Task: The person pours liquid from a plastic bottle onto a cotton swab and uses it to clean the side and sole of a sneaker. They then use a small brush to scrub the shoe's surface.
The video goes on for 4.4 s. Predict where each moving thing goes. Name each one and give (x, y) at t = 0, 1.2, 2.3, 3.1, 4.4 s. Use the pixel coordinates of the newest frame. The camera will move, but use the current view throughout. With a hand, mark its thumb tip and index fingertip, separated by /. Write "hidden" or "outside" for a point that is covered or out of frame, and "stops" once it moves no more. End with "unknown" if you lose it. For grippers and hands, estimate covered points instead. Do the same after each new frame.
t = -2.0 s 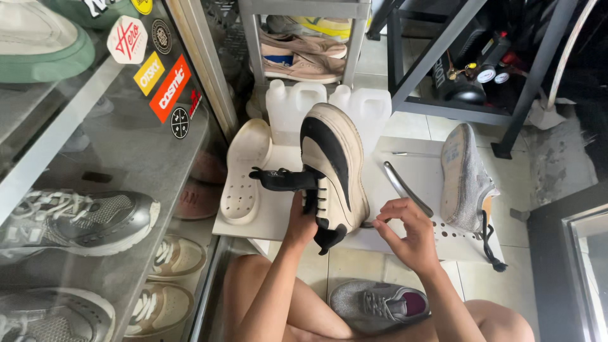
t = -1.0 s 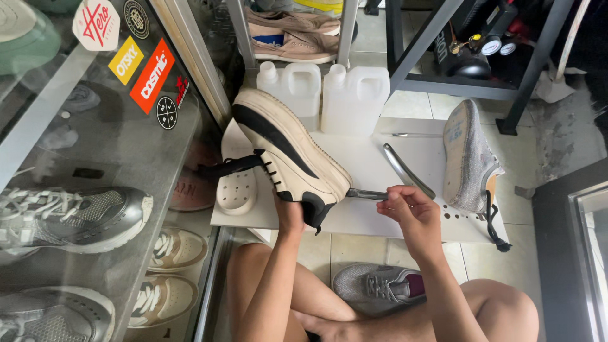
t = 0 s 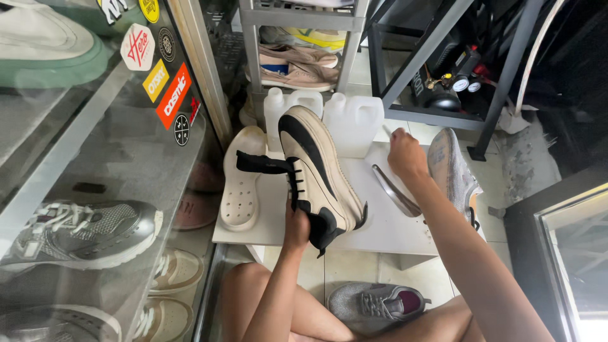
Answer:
cream and black sneaker: (318, 179) (279, 176) (280, 175) (280, 179) (293, 176)
small flat metal pry tool: (363, 217) (325, 196) (330, 205) (330, 215) (337, 212)
thin white brush: (388, 131) (362, 96) (298, 95) hidden (363, 137)
translucent plastic jug: (353, 123) (348, 135) (288, 116) stops
translucent plastic jug with yellow sticker: (290, 107) (290, 107) (290, 111) (357, 139) (348, 156)
left hand: (311, 199)/(304, 182) (279, 198)/(281, 190) (270, 193)/(282, 183) (259, 200)/(276, 183) (289, 205)/(283, 175)
right hand: (397, 151)/(395, 148) (372, 111)/(358, 102) (304, 108)/(300, 95) (353, 159)/(389, 152) (351, 143)/(354, 129)

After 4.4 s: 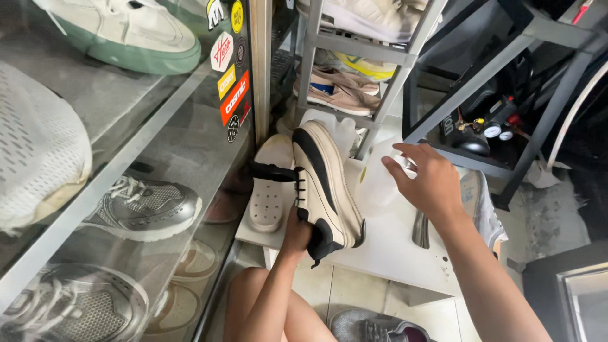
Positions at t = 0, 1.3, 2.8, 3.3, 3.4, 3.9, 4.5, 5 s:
cream and black sneaker: (325, 190) (319, 191) (325, 190) (323, 194) (324, 196) (337, 225) (346, 210) (349, 208)
small flat metal pry tool: (362, 233) (359, 232) (365, 235) (362, 241) (362, 243) (361, 269) (363, 248) (362, 245)
thin white brush: (406, 164) (418, 164) (412, 246) (409, 231) (413, 232) (401, 245) (403, 245) (441, 206)
curved metal shoehorn: (421, 228) (421, 228) (421, 228) (417, 209) (423, 217) (431, 222) stops
left hand: (316, 217)/(315, 188) (320, 204)/(327, 194) (315, 207)/(318, 203) (308, 216)/(307, 209) (311, 212)/(309, 204) (320, 230)/(313, 225) (341, 219)/(331, 205) (310, 216)/(315, 202)
right hand: (390, 168)/(394, 155) (416, 184)/(413, 170) (412, 258)/(412, 244) (408, 242)/(413, 233) (411, 242)/(419, 230) (406, 248)/(407, 246) (406, 245)/(409, 243) (433, 222)/(433, 198)

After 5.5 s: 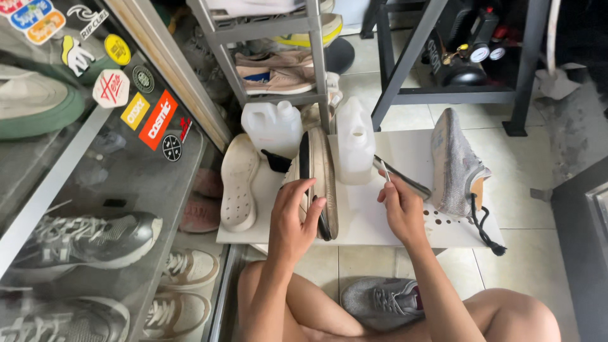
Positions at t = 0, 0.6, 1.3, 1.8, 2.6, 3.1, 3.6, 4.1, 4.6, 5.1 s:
cream and black sneaker: (314, 182) (310, 182) (307, 184) stops
small flat metal pry tool: (323, 220) (320, 221) (324, 230) (329, 240) (326, 252) (326, 249) stops
thin white brush: (386, 173) (379, 176) (380, 180) (383, 181) (397, 185) (398, 108) (356, 102) (354, 119) (354, 131) (353, 131)
left hand: (323, 202)/(316, 184) (317, 201)/(318, 194) (329, 234)/(322, 230) (327, 243)/(331, 240) (316, 245)/(319, 250) (319, 248)/(306, 211) (315, 250)/(299, 212) (326, 252)/(301, 211) stops
right hand: (393, 189)/(381, 178) (383, 191)/(373, 190) (379, 193)/(374, 193) (382, 191)/(376, 192) (404, 196)/(395, 179) (388, 117)/(390, 108) (351, 123)/(357, 84) (359, 124)/(350, 116) (358, 137)/(355, 130) (358, 137)/(356, 130)

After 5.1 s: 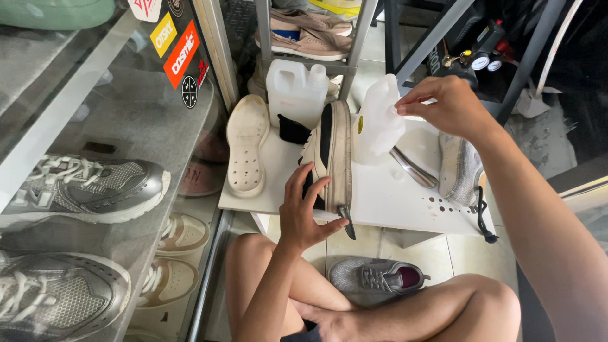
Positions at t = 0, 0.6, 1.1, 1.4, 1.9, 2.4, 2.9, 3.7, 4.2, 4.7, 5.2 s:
small flat metal pry tool: (348, 223) (352, 208) (348, 210) stops
thin white brush: (398, 108) (398, 106) (415, 86) (434, 77) (428, 94) (409, 107) (407, 108) (370, 143) (346, 151) (331, 140) (341, 139)
left hand: (353, 228)/(330, 182) (356, 211)/(337, 165) (349, 209)/(335, 163) (349, 211)/(335, 164) (352, 215)/(335, 163) (354, 215)/(336, 162) (353, 217)/(336, 164) (351, 216)/(326, 157) stops
right hand: (402, 115)/(401, 107) (402, 111)/(399, 104) (412, 97)/(413, 83) (433, 78)/(436, 74) (443, 91)/(439, 91) (424, 102)/(416, 110) (419, 102)/(418, 118) (374, 140)/(375, 125) (348, 151)/(338, 127) (334, 141)/(322, 121) (346, 139)/(334, 116)

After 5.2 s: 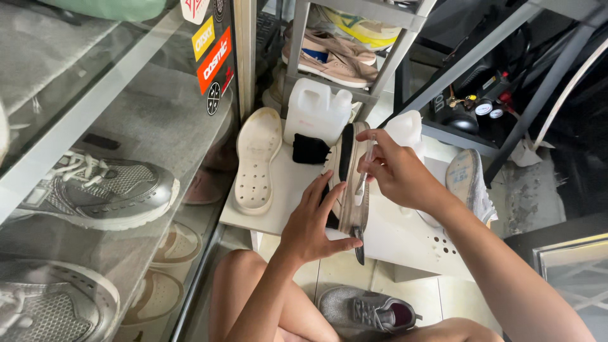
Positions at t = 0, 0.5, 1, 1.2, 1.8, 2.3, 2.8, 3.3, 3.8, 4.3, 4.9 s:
thin white brush: (364, 171) (362, 180) (355, 183) (356, 180) (357, 185) (365, 173) (359, 187) (357, 203) (364, 188) (367, 181) (365, 197)
right hand: (369, 172)/(359, 147) (365, 179)/(352, 152) (358, 182)/(348, 157) (362, 178)/(347, 153) (361, 188)/(345, 161) (370, 175)/(359, 150) (364, 190)/(350, 168) (356, 207)/(350, 193) (366, 196)/(363, 182) (368, 185)/(369, 175) (366, 203)/(364, 195)

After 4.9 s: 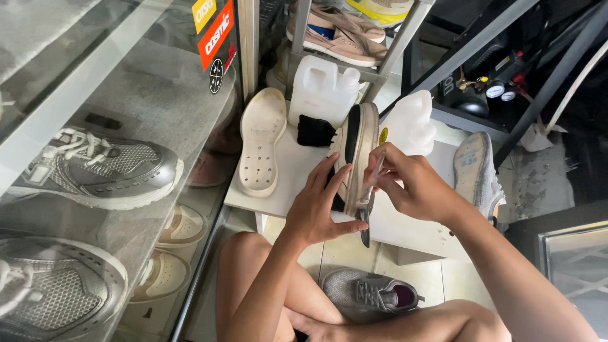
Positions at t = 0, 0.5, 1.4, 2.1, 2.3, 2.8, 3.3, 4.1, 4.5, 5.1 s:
thin white brush: (373, 178) (371, 171) (372, 184) (376, 179) (378, 182) (371, 169) (483, 98) (435, 124) (430, 130) (460, 106)
right hand: (374, 184)/(372, 176) (376, 173)/(375, 169) (376, 189)/(378, 184) (382, 185)/(380, 181) (379, 187)/(379, 180) (366, 174)/(370, 165) (481, 104)/(514, 82) (437, 123)/(437, 125) (433, 136)/(433, 134) (468, 108)/(464, 103)

